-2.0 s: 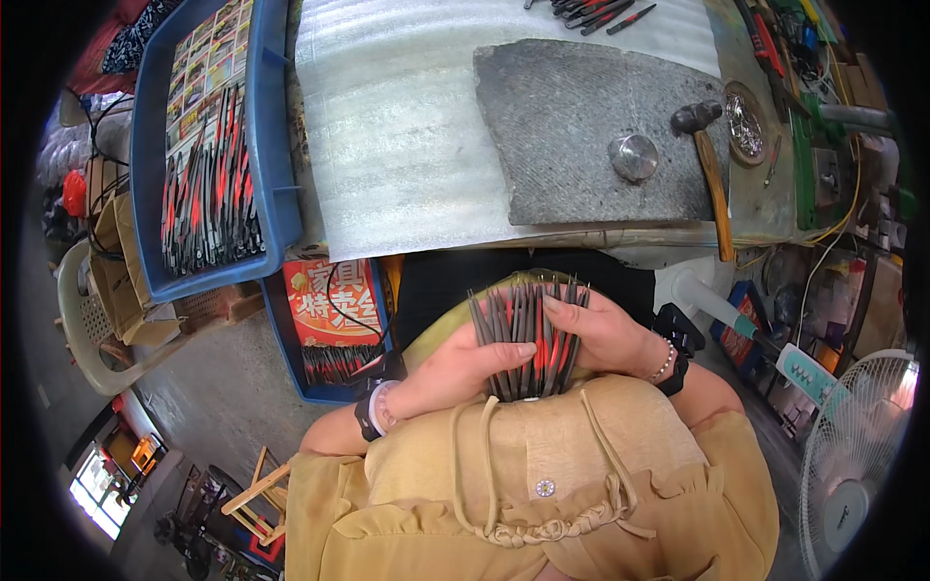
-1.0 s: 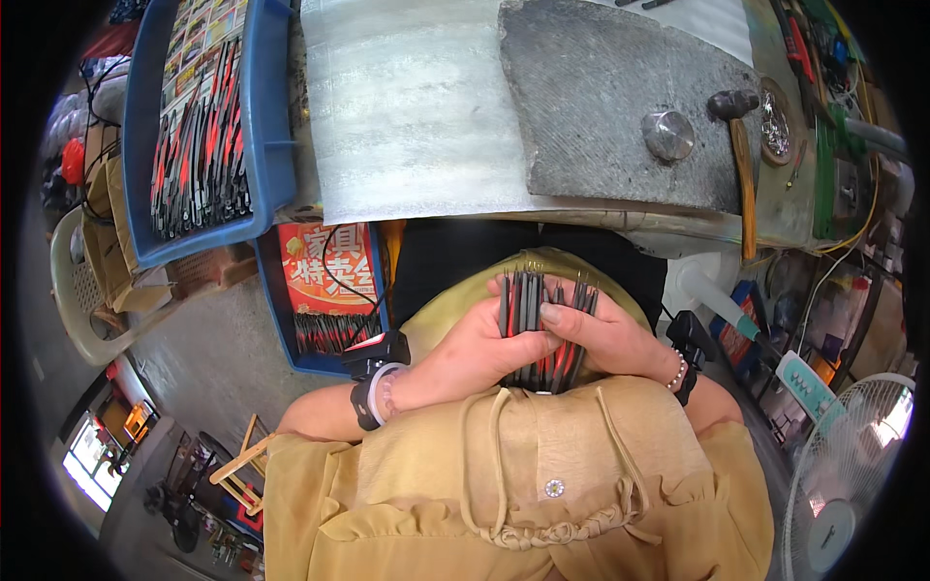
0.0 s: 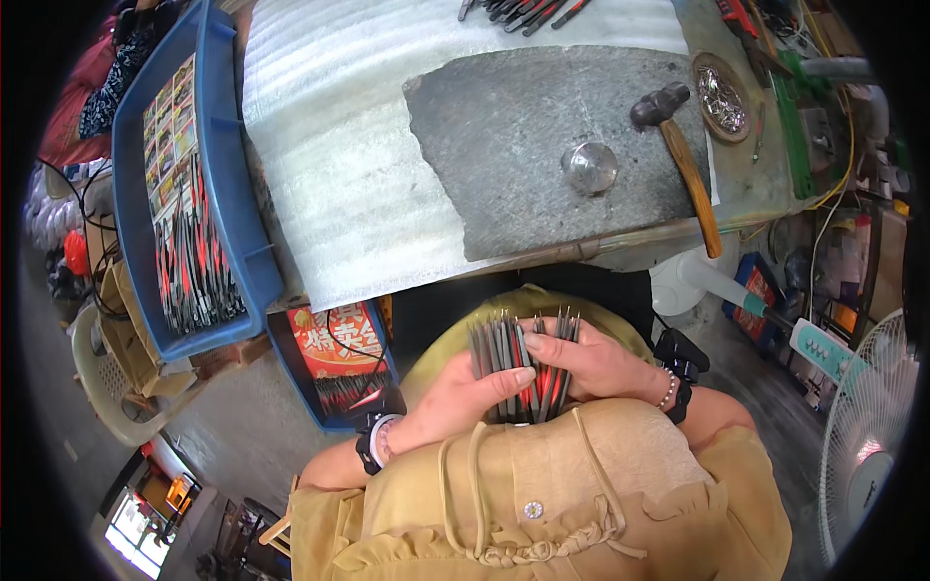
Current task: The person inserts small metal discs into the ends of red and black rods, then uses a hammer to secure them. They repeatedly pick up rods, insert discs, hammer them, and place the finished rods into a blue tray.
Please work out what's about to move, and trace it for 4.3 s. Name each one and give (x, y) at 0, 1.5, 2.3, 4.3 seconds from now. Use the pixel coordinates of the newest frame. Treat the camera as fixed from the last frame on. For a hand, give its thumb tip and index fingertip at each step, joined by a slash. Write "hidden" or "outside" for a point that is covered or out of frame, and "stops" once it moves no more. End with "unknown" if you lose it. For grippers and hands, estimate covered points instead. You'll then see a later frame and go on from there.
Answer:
bundle of red and black rods: (523, 369) (442, 385) (334, 367) hidden
left hand: (529, 373)/(536, 341) (425, 389)/(441, 357) (339, 499)/(338, 457) (380, 384)/(381, 375)
right hand: (527, 338)/(497, 344) (409, 365)/(425, 363) (316, 370)/(327, 362) (398, 398)/(392, 398)

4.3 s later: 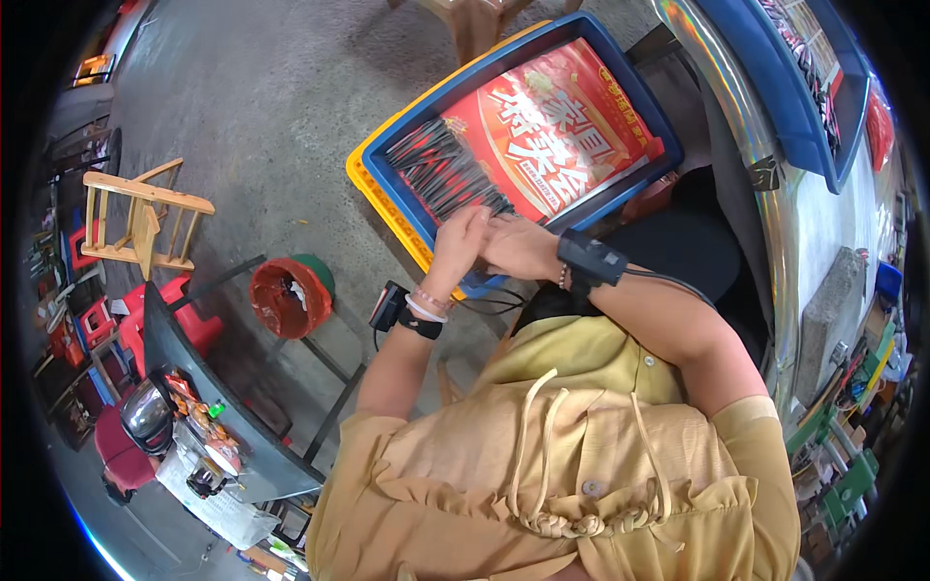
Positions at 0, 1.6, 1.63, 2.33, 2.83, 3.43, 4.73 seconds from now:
left hand: (482, 214)/(485, 208) (605, 390)/(619, 349) (639, 409)/(652, 366) (876, 407)/(872, 404) (879, 334)/(875, 331) (875, 301)/(870, 301) (839, 217)/(835, 203)
right hand: (490, 249)/(481, 240) (696, 321)/(682, 304) (703, 332)/(690, 314) (787, 430)/(789, 422) (800, 465)/(805, 457) (801, 503)/(815, 499) (821, 402)/(825, 397)

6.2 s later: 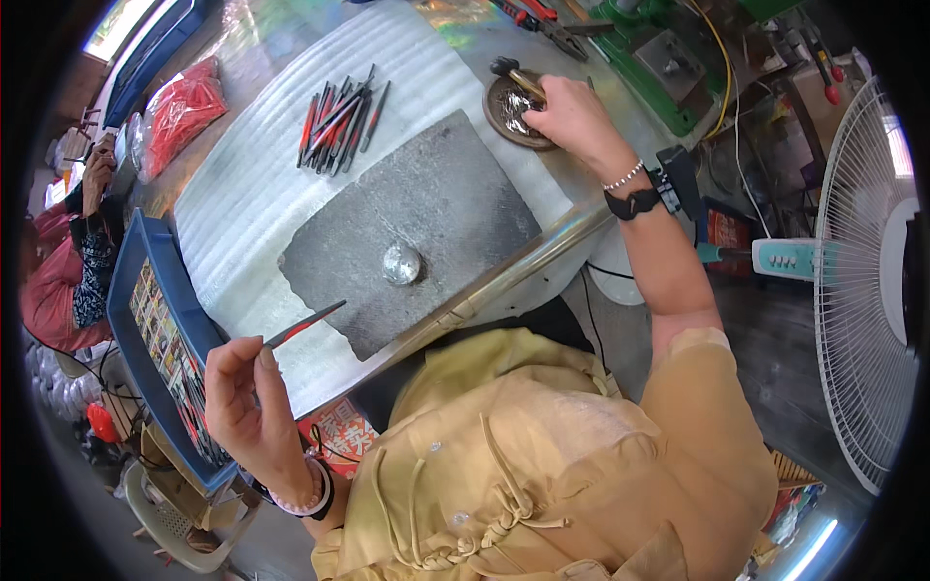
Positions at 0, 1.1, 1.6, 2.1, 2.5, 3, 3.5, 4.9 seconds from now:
ball-peen hammer with wooden handle: (532, 89) (476, 253) (427, 294) (405, 321) (413, 326) (430, 312) (438, 305) (448, 219)
red and black rod: (302, 324) (329, 316) (320, 313) (318, 331) (327, 351) (334, 347) (341, 347) (352, 277)
left hand: (261, 353)/(253, 343) (358, 319)/(361, 313) (338, 321)/(357, 304) (335, 343)/(354, 326) (363, 357)/(376, 347) (367, 348)/(379, 333) (370, 343)/(379, 327) (384, 276)/(389, 269)
right hand: (535, 109)/(544, 102) (464, 290)/(469, 290) (415, 334)/(415, 337) (394, 357)/(392, 353) (402, 363)/(407, 362) (405, 345)/(420, 345) (413, 328)/(424, 331) (447, 243)/(427, 217)

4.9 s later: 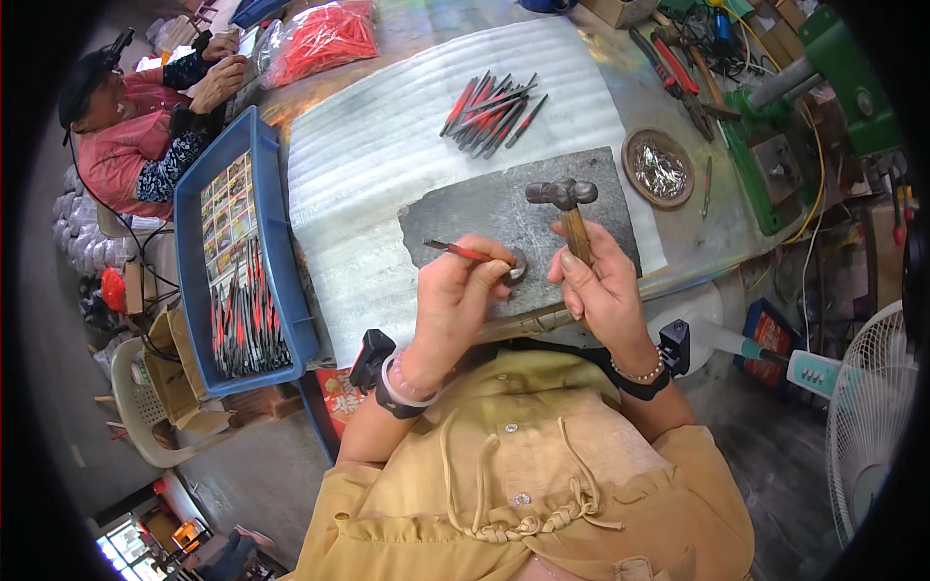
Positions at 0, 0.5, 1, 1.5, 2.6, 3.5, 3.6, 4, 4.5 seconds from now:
ball-peen hammer with wooden handle: (575, 235) (573, 238) (580, 259) (572, 273) (603, 332) (633, 318) (596, 305) (560, 286) (584, 243)
red and black rod: (468, 253) (467, 255) (525, 279) hidden (533, 253) (455, 251) (448, 260) (447, 276) (437, 216)
left hand: (498, 262)/(505, 259) (497, 262)/(504, 261) (513, 283)/(524, 269) (524, 275)/(526, 266) (525, 267)/(521, 264) (481, 260)/(499, 271) (453, 259)/(484, 269) (469, 283)/(495, 288) (453, 251)/(430, 223)
right hand: (566, 256)/(555, 227) (563, 260)/(554, 227) (555, 290)/(553, 247) (565, 306)/(562, 259) (621, 363)/(620, 302) (600, 337)/(593, 304) (566, 333)/(563, 312) (529, 316)/(528, 316) (586, 270)/(591, 227)

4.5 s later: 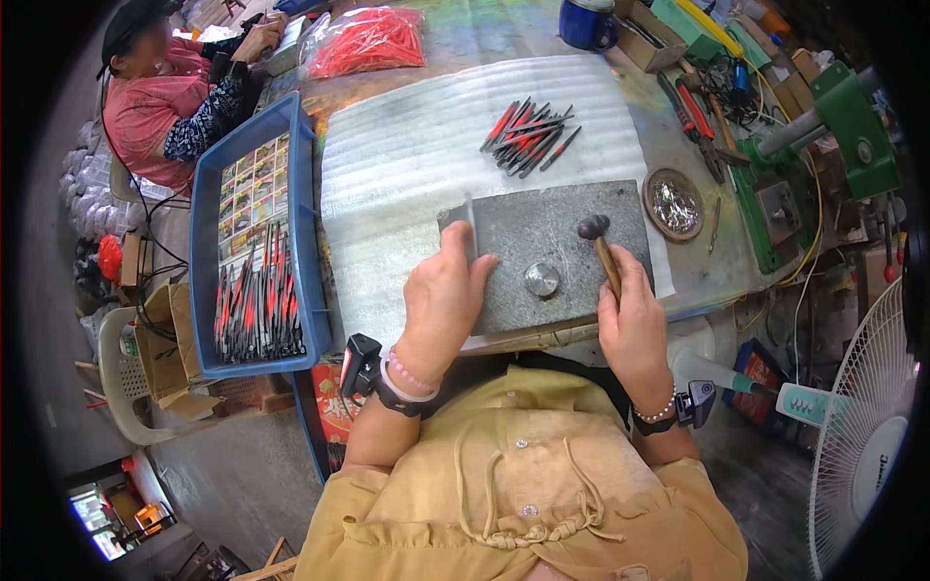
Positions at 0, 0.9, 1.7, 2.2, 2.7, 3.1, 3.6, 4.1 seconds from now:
ball-peen hammer with wooden handle: (607, 264) (612, 249) (614, 250) (620, 237) (615, 245) (604, 259) (653, 251) (616, 261)
red and black rod: (471, 225) (489, 237) stops
right hand: (607, 289)/(615, 250) (616, 275)/(620, 235) (620, 274)/(622, 235) (624, 265)/(628, 229) (621, 270)/(625, 233) (608, 280)/(613, 243) (631, 270)/(635, 242) (598, 274)/(598, 259)

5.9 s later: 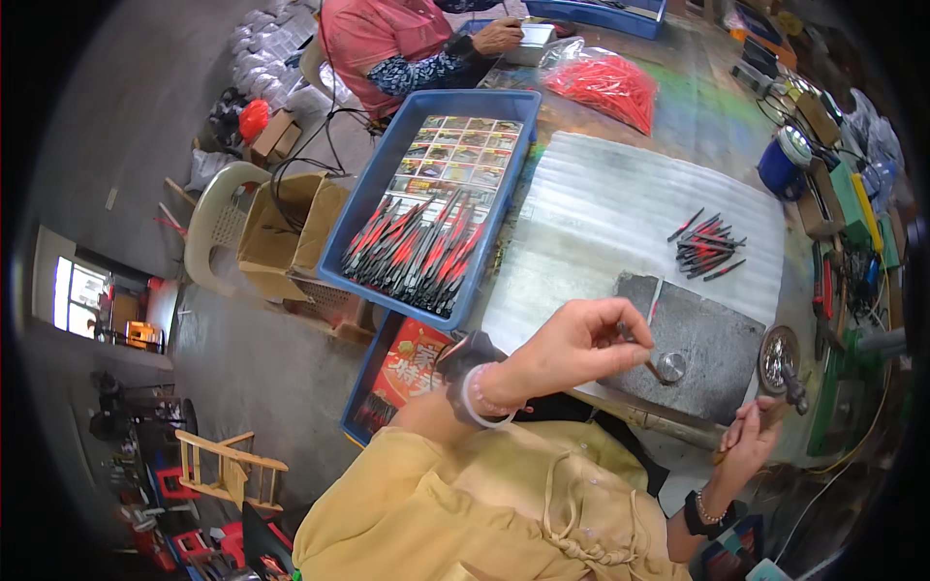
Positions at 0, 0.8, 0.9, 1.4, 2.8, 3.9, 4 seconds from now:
ball-peen hammer with wooden handle: (761, 415) (781, 346) (782, 337) (788, 319) (797, 363) (712, 398) (707, 400)
red and black rod: (644, 356) (622, 343) (619, 341) (609, 335) hidden (636, 352) (640, 357)
left hand: (639, 352)/(642, 342) (619, 385)/(630, 381) (617, 374)/(624, 373) (614, 344)/(615, 337) (622, 380)/(626, 381) (636, 353)/(649, 359) (637, 353)/(651, 361)
right hand: (753, 411)/(758, 399) (767, 372)/(770, 374) (763, 356)/(762, 356) (774, 332)/(768, 336) (784, 356)/(795, 344) (680, 398)/(678, 405) (676, 400)/(672, 408)

